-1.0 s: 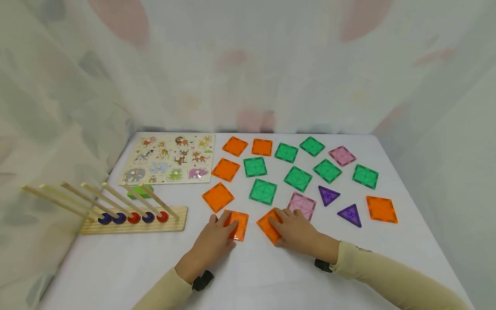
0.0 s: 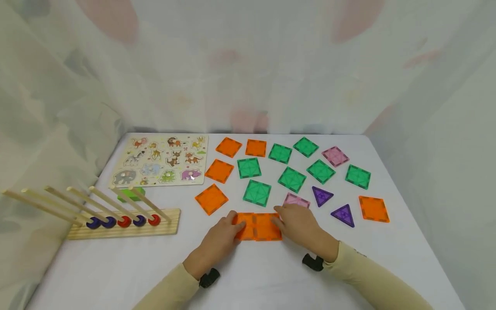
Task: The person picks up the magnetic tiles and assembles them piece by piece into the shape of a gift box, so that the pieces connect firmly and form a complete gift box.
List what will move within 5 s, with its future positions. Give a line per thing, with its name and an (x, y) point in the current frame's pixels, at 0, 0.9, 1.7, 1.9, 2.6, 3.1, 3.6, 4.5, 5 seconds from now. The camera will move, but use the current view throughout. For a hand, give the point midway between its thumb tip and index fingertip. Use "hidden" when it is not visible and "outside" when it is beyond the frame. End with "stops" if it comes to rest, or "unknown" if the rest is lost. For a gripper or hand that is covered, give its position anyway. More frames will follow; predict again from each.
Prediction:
orange square magnetic tile: (243, 226) (249, 227) (249, 227) (249, 227) (255, 229) (255, 230) (256, 232) (251, 226) (251, 218)
orange square magnetic tile: (268, 226) (277, 227) (277, 227) (277, 227) (277, 227) (277, 227) (277, 227) (274, 223) (274, 217)
green square magnetic tile: (257, 193) (256, 194) (247, 201) (248, 201) (252, 204) (252, 205) (252, 205) (246, 202) (246, 194)
pink square magnetic tile: (296, 205) (294, 210) (284, 199) (272, 200) (276, 204) (276, 204) (276, 204) (270, 199) (270, 193)
green square magnetic tile: (291, 179) (291, 179) (291, 179) (291, 179) (290, 179) (289, 178) (288, 178) (293, 184) (292, 192)
left hand: (237, 235) (254, 221) (248, 226) (248, 226) (254, 229) (254, 230) (253, 233) (248, 228) (247, 219)
right hand: (268, 217) (281, 187) (275, 210) (263, 213) (277, 197) (276, 194) (276, 195) (287, 197) (288, 207)

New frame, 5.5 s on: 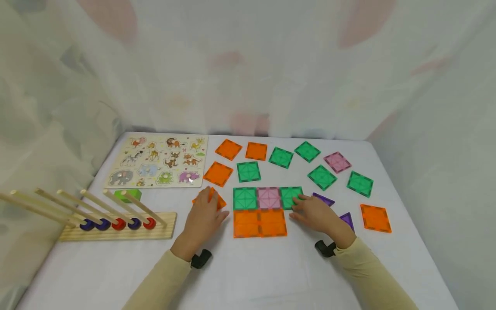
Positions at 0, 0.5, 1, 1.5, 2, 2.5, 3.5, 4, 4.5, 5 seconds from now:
orange square magnetic tile: (209, 201) (220, 203) (224, 201) (222, 196) stops
orange square magnetic tile: (218, 174) (218, 174) (218, 174) (223, 174) (223, 224) (221, 221) (223, 224) stops
green square magnetic tile: (249, 171) (249, 171) (249, 171) (247, 172) (246, 170) (262, 171) (295, 218) (297, 217) (296, 219) (298, 222)
left hand: (219, 208) (218, 210) (219, 195) (219, 178) (219, 227) (216, 222) (217, 230) (218, 229) (221, 230) (240, 190)
right hand: (286, 214) (286, 213) (282, 209) (241, 175) (237, 174) (253, 174) (284, 221) (288, 217) (287, 218) (276, 173)

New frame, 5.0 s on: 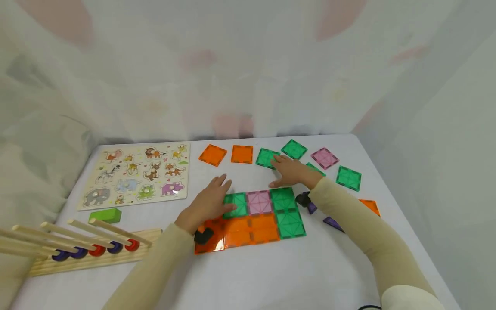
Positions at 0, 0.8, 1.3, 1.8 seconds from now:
orange square magnetic tile: (242, 154) (235, 177) (233, 182) (233, 185)
green square magnetic tile: (267, 158) (257, 176) (256, 180) (257, 182)
left hand: (228, 197) (234, 198) (233, 202) (223, 167)
right hand: (265, 176) (257, 196) (256, 201) (274, 162)

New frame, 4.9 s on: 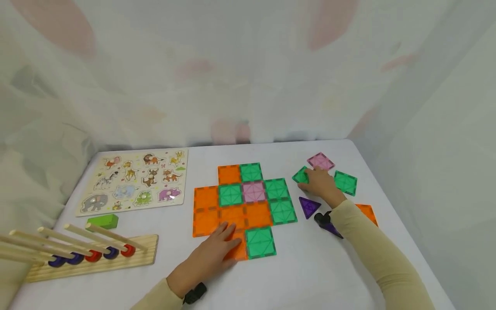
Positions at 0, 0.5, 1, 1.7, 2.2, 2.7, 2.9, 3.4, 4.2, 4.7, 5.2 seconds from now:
orange square magnetic tile: (206, 197) (206, 198) (208, 195) (210, 194) (215, 192) (220, 190) stops
orange square magnetic tile: (205, 221) (207, 223) (207, 221) (208, 221) (214, 222) (218, 216) stops
green square magnetic tile: (283, 211) (283, 211) (283, 211) (283, 211) (283, 211) (283, 211) (283, 211) (283, 211) (285, 221) (282, 219) (279, 214)
left hand: (233, 253) (194, 200) (184, 198) (199, 196) (208, 194) (217, 194) (218, 195) (223, 199) (221, 200) (215, 204) (217, 204)
right hand: (298, 177) (279, 185) (268, 184) (225, 169) (227, 167) (226, 166) (230, 169) (230, 168) (272, 197) (274, 198) (268, 192)

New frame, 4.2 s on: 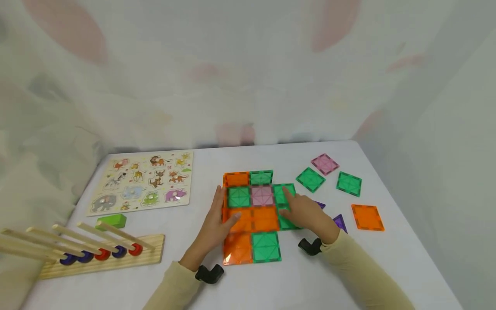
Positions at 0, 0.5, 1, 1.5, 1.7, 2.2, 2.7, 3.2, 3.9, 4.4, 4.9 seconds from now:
green square magnetic tile: (284, 194) (284, 194) (279, 188) (275, 187) stops
green square magnetic tile: (288, 219) (286, 218) (283, 213) (279, 210) stops
orange square magnetic tile: (238, 249) (238, 249) (238, 249) (238, 249) (238, 249) (238, 248) (238, 248) (239, 229) stops
green square magnetic tile: (266, 247) (266, 247) (266, 247) (266, 247) (266, 247) (263, 242) (262, 242) (260, 229) (269, 227) stops
green square magnetic tile: (311, 179) (311, 179) (311, 179) (311, 179) (311, 179) (311, 179) (311, 179) (311, 179) (309, 178) (309, 178) (303, 168)
right hand: (276, 197) (278, 198) (271, 191) (266, 210) (251, 246) (242, 262) (238, 255) (246, 217) (305, 180) (307, 182) (299, 173)

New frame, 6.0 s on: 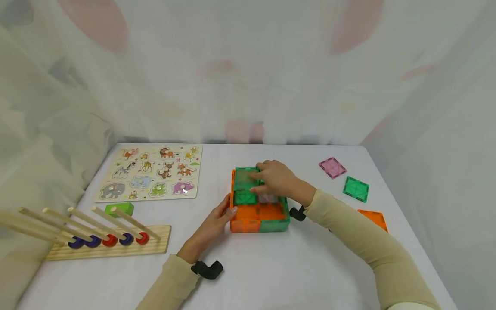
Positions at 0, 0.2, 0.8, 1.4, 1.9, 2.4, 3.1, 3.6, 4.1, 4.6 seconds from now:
pink square magnetic tile: (332, 167) (332, 167) (332, 167) (332, 167) (328, 165) (316, 162) (279, 169) (271, 176) stops
right hand: (244, 185) (242, 186) (242, 185) (284, 162) (320, 166) (309, 162) (269, 175) (262, 181) (261, 184) (258, 184)

